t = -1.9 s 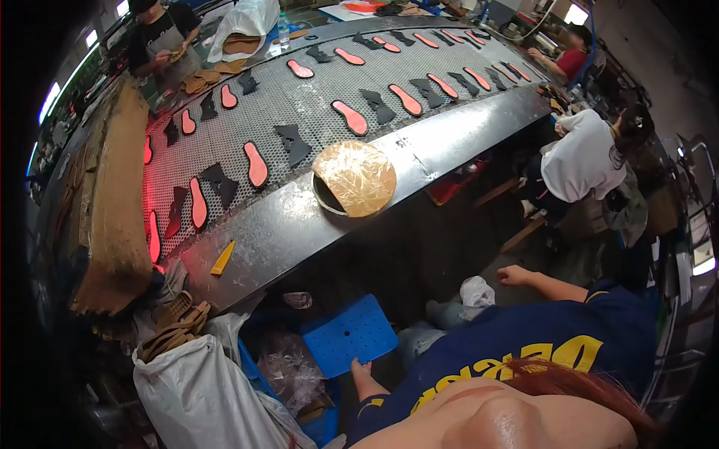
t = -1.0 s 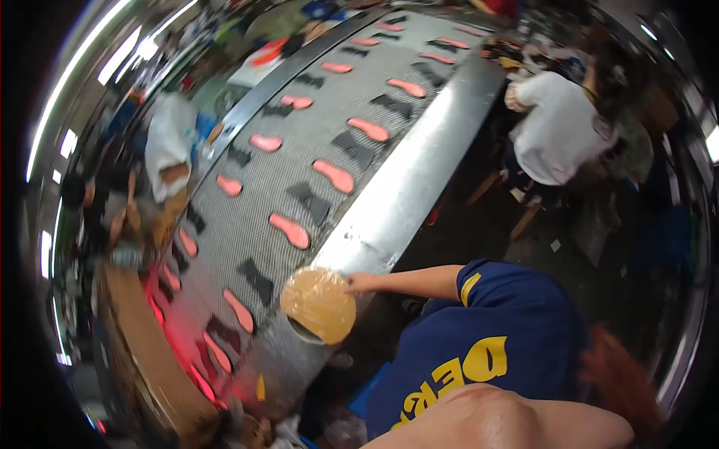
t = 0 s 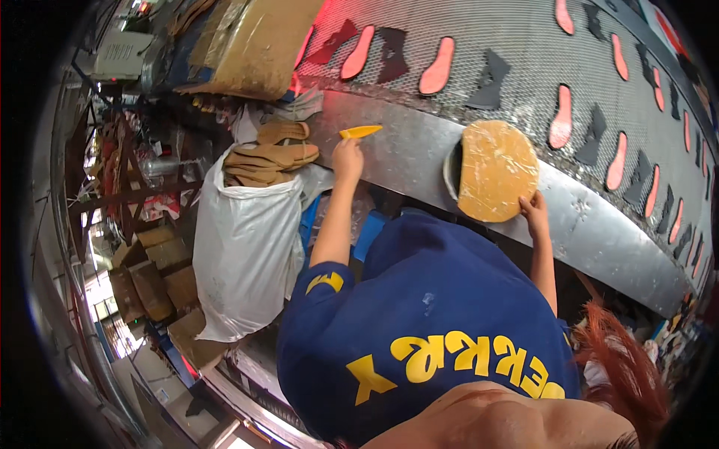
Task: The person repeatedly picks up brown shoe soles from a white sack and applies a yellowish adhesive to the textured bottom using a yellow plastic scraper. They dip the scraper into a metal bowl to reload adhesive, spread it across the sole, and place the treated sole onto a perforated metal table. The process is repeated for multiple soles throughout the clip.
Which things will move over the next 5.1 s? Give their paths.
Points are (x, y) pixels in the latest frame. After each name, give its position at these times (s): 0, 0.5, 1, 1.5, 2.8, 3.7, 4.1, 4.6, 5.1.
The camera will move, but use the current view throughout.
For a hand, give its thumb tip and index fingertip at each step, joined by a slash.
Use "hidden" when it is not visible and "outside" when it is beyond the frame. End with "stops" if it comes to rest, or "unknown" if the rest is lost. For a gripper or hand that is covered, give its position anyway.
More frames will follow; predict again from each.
yellow plastic scraper brush: (361, 131) (361, 131) (373, 140) (429, 139) (483, 177) (490, 184) (483, 179) (496, 168) (508, 110)
brown rubber shoe sole: (283, 131) (286, 129) (295, 135) (301, 138) (407, 96) (424, 98) (430, 113) (440, 117) (455, 126)
metal adhesive bowl with tan cover: (493, 172) (508, 178) (518, 184) stops
left hand: (357, 147)/(357, 140) (337, 129)/(317, 124) (321, 127)/(322, 139) (328, 119)/(326, 126) (398, 151)/(415, 126) (419, 123)/(427, 103) (414, 109)/(435, 117) (421, 108)/(446, 124) (428, 110)/(462, 130)
right hand: (520, 195)/(524, 189) (474, 142)/(479, 135) (389, 149)/(392, 135) (442, 152)/(452, 151) (477, 189)/(481, 195) (487, 189)/(492, 198) (485, 185)/(489, 188) (511, 178)/(511, 169) (517, 138)/(515, 119)

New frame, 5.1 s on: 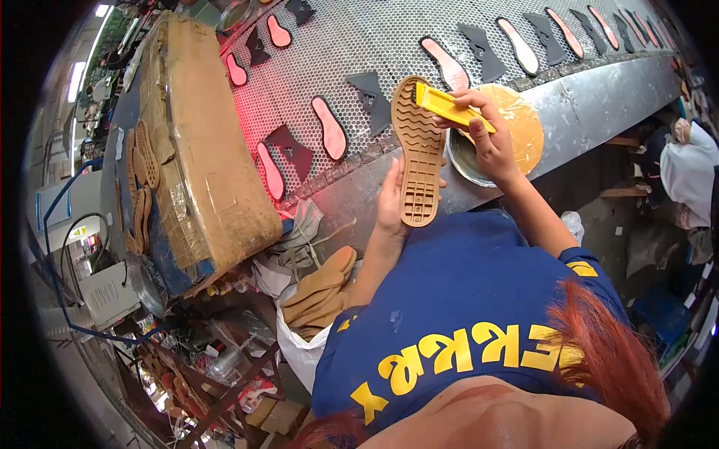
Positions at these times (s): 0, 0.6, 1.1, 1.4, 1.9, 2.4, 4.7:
yellow plastic scraper brush: (452, 109) (445, 116) (440, 154) (432, 184) (436, 191) (436, 190) (438, 139)
brown rubber shoe sole: (420, 152) (425, 155) (414, 151) (400, 141) (402, 137) (423, 147) (380, 184)
left hand: (390, 159)/(426, 147) (391, 164)/(430, 151) (372, 156)/(419, 145) (358, 150)/(401, 130) (353, 145)/(402, 125) (371, 144)/(426, 135) (413, 173)/(371, 149)
right hand: (474, 117)/(456, 103) (460, 127)/(451, 111) (454, 158)/(446, 147) (441, 193)/(437, 178) (448, 201)/(450, 187) (446, 185)/(442, 181) (446, 140)/(441, 138)

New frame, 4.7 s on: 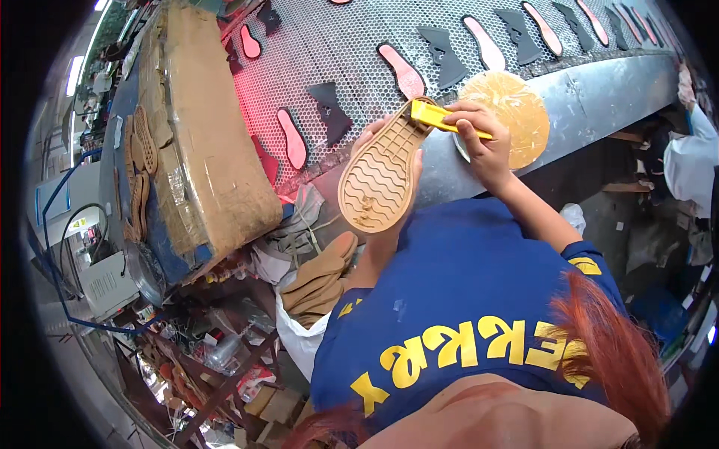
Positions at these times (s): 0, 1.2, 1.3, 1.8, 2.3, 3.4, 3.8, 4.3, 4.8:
yellow plastic scraper brush: (446, 120) (394, 176) (392, 176) (394, 166) (414, 150) (480, 139) (466, 107) (403, 172) (400, 185)
brown rubber shoe sole: (385, 165) (398, 152) (399, 155) (402, 156) (395, 153) (339, 142) (363, 134) (384, 138) (387, 143)
left hand: (420, 155)/(377, 128) (388, 145)/(400, 118) (393, 146)/(404, 119) (451, 174)/(435, 125) (437, 167)/(417, 111) (377, 153)/(303, 132) (413, 159)/(329, 118) (427, 182)/(340, 126) (411, 182)/(338, 123)
right hand: (455, 121)/(449, 119) (400, 196)/(396, 178) (401, 195)/(397, 178) (403, 176)/(400, 167) (419, 155)/(424, 147) (486, 133)/(482, 132) (508, 108)/(481, 101) (428, 215)/(415, 168) (433, 223)/(424, 187)

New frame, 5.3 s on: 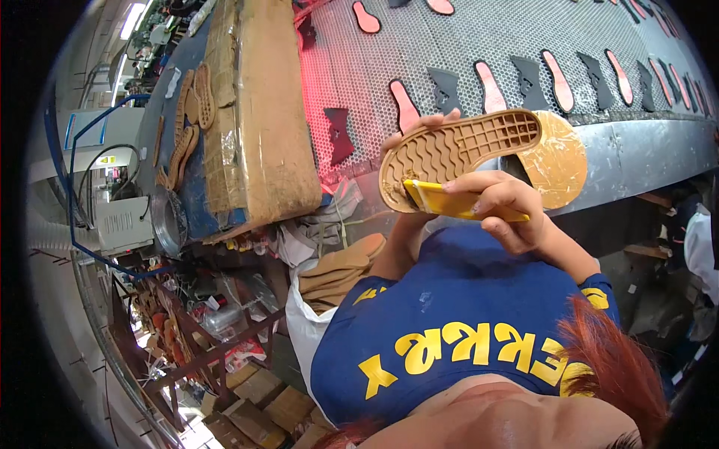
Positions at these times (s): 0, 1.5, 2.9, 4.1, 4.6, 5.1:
yellow plastic scraper brush: (458, 202) (438, 151) (520, 174) (549, 130) (511, 106) (503, 109)
brown rubber shoe sole: (457, 153) (402, 175) stops
brown rubber shoe sole: (343, 259) (343, 259) (311, 196) (462, 139) (474, 145) (476, 146)
left hand: (409, 164)/(406, 121) (394, 114)/(433, 106) (271, 221)/(262, 217) (426, 161)/(460, 143) (429, 163)/(469, 146) (426, 165)/(472, 147)
right hand: (477, 225)/(478, 205) (449, 156)/(435, 150) (524, 178)/(521, 169) (575, 156)/(568, 134) (516, 129)/(518, 113) (507, 133)/(510, 119)

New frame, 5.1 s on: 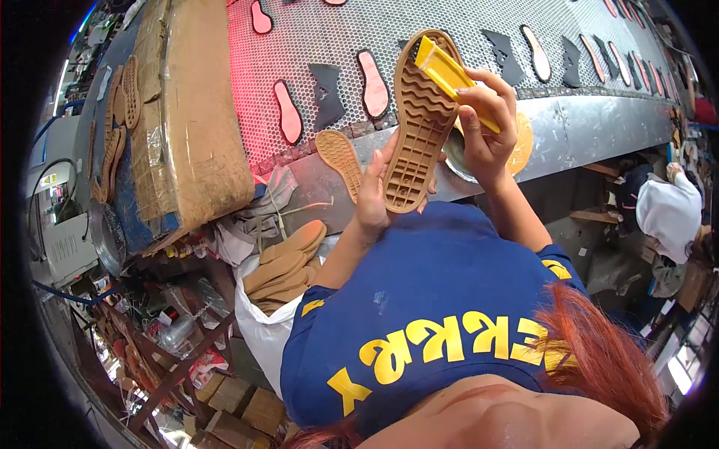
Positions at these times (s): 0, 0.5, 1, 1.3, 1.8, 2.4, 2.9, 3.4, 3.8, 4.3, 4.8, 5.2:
yellow plastic scraper brush: (453, 81) (437, 113) (427, 148) (429, 166) (446, 164) (449, 163) (457, 165) (494, 119) (457, 153) (476, 127) (438, 116) (404, 142)
brown rubber shoe sole: (420, 121) (413, 118) (398, 105) (392, 98) (401, 105) (431, 124) (443, 133) (378, 95) (341, 144) (347, 150) (354, 160) (360, 157)
left hand: (366, 145)/(415, 122) (355, 140)/(403, 113) (344, 126)/(392, 102) (334, 123)/(389, 94) (325, 125)/(396, 95) (342, 121)/(419, 108) (356, 119)/(443, 125) (374, 132)/(382, 99) (384, 148)/(326, 100) (378, 161)/(353, 116) (405, 173)/(370, 114) (406, 165)/(379, 113)
right hand: (458, 106)/(461, 91) (448, 132)/(446, 118) (432, 170)/(437, 153) (438, 188)/(441, 171) (475, 176)/(462, 166) (483, 152)/(464, 152) (483, 153)/(480, 156) (506, 118)/(500, 115) (459, 161)/(456, 153) (500, 132)/(488, 123) (442, 136)/(444, 121) (412, 170)/(414, 147)

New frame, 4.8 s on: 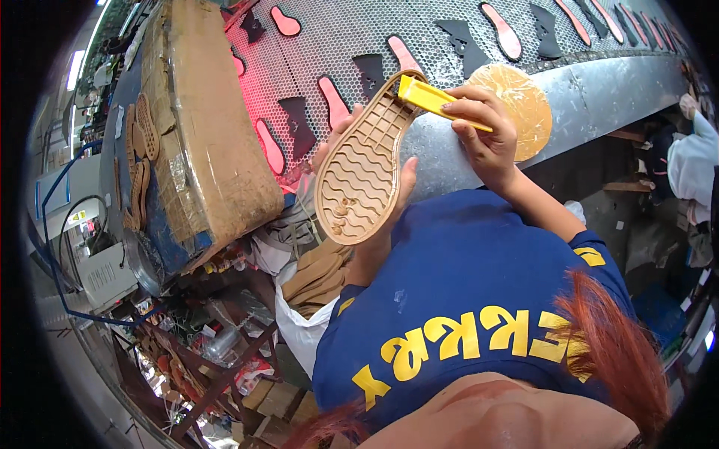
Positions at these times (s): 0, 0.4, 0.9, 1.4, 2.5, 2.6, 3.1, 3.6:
yellow plastic scraper brush: (440, 103) (411, 135) (386, 162) (374, 176) (376, 188) (375, 189) (385, 192) (362, 83)
brown rubber shoe sole: (365, 159) (371, 157) (368, 151) (359, 151) (378, 163) (377, 163) (373, 164) (345, 141)
left hand: (418, 165)/(372, 112) (420, 157)/(383, 109) (364, 146)/(346, 117) (399, 167)/(343, 122) (406, 194)/(379, 118) (391, 184)/(377, 115) (377, 173)/(373, 108) (295, 132)/(356, 93)
right hand: (448, 123)/(448, 107) (422, 161)/(421, 138) (402, 202)/(396, 166) (395, 219)/(382, 178) (406, 215)/(403, 189) (406, 216)/(404, 192) (421, 197)/(416, 189) (396, 96)/(377, 79)

